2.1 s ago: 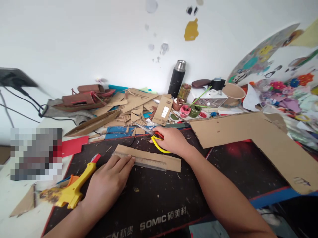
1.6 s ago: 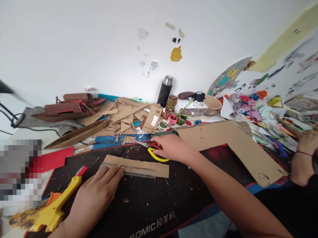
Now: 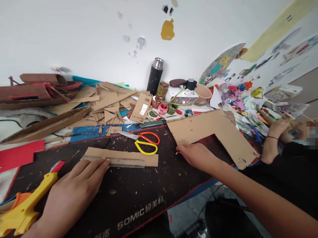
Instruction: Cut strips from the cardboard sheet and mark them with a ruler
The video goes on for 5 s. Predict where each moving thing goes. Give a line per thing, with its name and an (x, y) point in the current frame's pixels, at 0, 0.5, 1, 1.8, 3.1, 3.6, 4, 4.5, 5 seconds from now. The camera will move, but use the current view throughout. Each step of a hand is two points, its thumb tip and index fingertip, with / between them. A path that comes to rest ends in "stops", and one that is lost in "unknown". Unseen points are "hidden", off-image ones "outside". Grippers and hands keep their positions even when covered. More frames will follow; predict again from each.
red pencil: (177, 153) (174, 153) (174, 155) (175, 129) (172, 131) stops
right hand: (182, 152)/(178, 152) (174, 154)/(173, 153) (174, 150)/(178, 149) (166, 128)/(163, 133) (164, 125)/(160, 132) stops

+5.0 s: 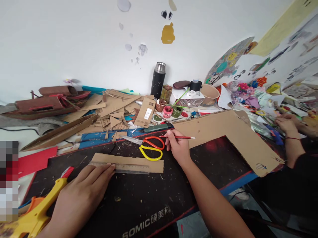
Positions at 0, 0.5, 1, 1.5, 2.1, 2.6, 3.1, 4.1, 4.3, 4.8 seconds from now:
red pencil: (177, 137) (174, 152) (171, 158) (169, 159) (169, 158) (169, 158) (171, 158) (170, 136) stops
metal ruler: (120, 168) (120, 167) (120, 168) (120, 168) (120, 168) (120, 167) (120, 168) (148, 177) (161, 176) (171, 177)
left hand: (108, 180)/(114, 168) (108, 179)/(115, 169) (109, 179)/(115, 169) (109, 179)/(115, 168) (109, 178)/(115, 168) (110, 179)/(116, 168) (109, 178)/(115, 168) (125, 190)/(142, 176) (148, 185)/(156, 175) (160, 185)/(165, 175)
right hand: (168, 130)/(164, 137) (163, 145)/(159, 155) (160, 151)/(157, 165) (157, 152)/(155, 166) (156, 152)/(155, 165) (156, 153)/(155, 166) (159, 151)/(157, 163) (158, 132)/(156, 142) (158, 133)/(156, 142) (157, 137)/(156, 144)

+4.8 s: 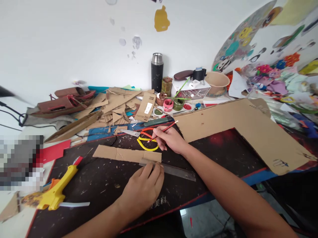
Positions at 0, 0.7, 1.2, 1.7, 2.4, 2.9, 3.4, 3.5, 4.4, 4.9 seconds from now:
red pencil: (164, 130) (164, 131) (163, 131) (164, 131) (170, 135) (177, 145) (175, 148) stops
left hand: (157, 176)/(163, 167) (163, 175)/(168, 167) stops
right hand: (152, 130)/(154, 138) (153, 130)/(154, 138) (153, 130)/(154, 139) (153, 130)/(154, 139) (159, 132)/(159, 142) (164, 145)/(165, 156) (161, 147)/(163, 157) stops

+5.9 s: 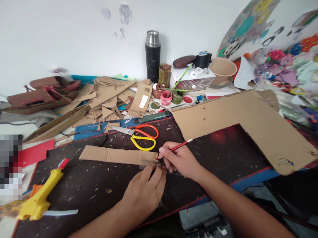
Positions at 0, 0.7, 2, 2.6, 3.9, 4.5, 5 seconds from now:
red pencil: (174, 149) (174, 143) (155, 137) (121, 134) hidden (73, 136) (73, 136)
metal ruler: (167, 169) (130, 173) hidden hidden hidden hidden hidden
long cardboard strip: (119, 156) (119, 156) (119, 156) (119, 156) (119, 157) (122, 158) (102, 151)
left hand: (159, 178)/(165, 168) (142, 193)/(155, 179) (58, 123)/(71, 132) (74, 143)/(88, 144) (95, 156)/(103, 142) (109, 163)/(114, 158) (81, 167)/(89, 150)
right hand: (158, 148)/(160, 158) (161, 136)/(160, 140) (154, 135)/(146, 131) (114, 128)/(118, 129) (139, 134)/(139, 131) (142, 135)/(142, 128) (143, 142)/(143, 137)

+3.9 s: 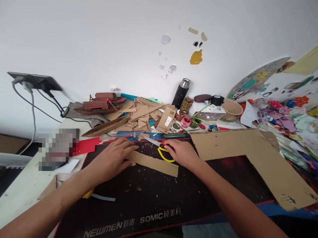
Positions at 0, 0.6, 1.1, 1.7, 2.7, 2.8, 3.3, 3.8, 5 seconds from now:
scissors with red and yellow handles: (161, 147) (162, 147) (160, 142) (169, 157) (170, 148) (171, 147) (172, 144) (165, 149) (157, 153)
long cardboard strip: (148, 161) (148, 164) (142, 154) (138, 144) (136, 141) (136, 142) (133, 137) (117, 122) (106, 138)
left hand: (132, 157)/(138, 147) (139, 165)/(143, 162) (129, 162)/(131, 151) (130, 151)/(129, 142) (130, 150)/(130, 138) (131, 150)/(131, 138) (150, 150)/(152, 155) (140, 123)/(140, 133) (139, 130)/(140, 137)
right hand: (165, 146)/(163, 144) (167, 147)/(166, 142) (165, 154)/(165, 149) (165, 160)/(166, 157) (165, 137)/(163, 151) (165, 136)/(164, 151) (165, 133)/(166, 146) (165, 139)/(153, 142) (144, 151)/(145, 150)

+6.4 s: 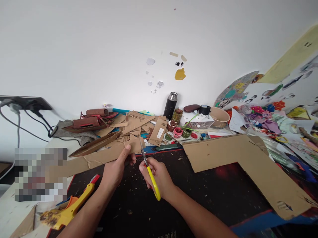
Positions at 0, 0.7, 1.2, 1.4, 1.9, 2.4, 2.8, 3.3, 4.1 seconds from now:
long cardboard strip: hidden (97, 161) (95, 162) (95, 162) (91, 166) (91, 169) (94, 168) (96, 167) (99, 165)
right hand: (136, 168)/(138, 170) (140, 168)/(140, 170) (144, 170)/(140, 171) (144, 170)/(140, 171) (136, 177)/(140, 171) (138, 171)/(142, 175) (137, 169)/(143, 177) (138, 168)/(140, 176) (142, 169)/(140, 175)

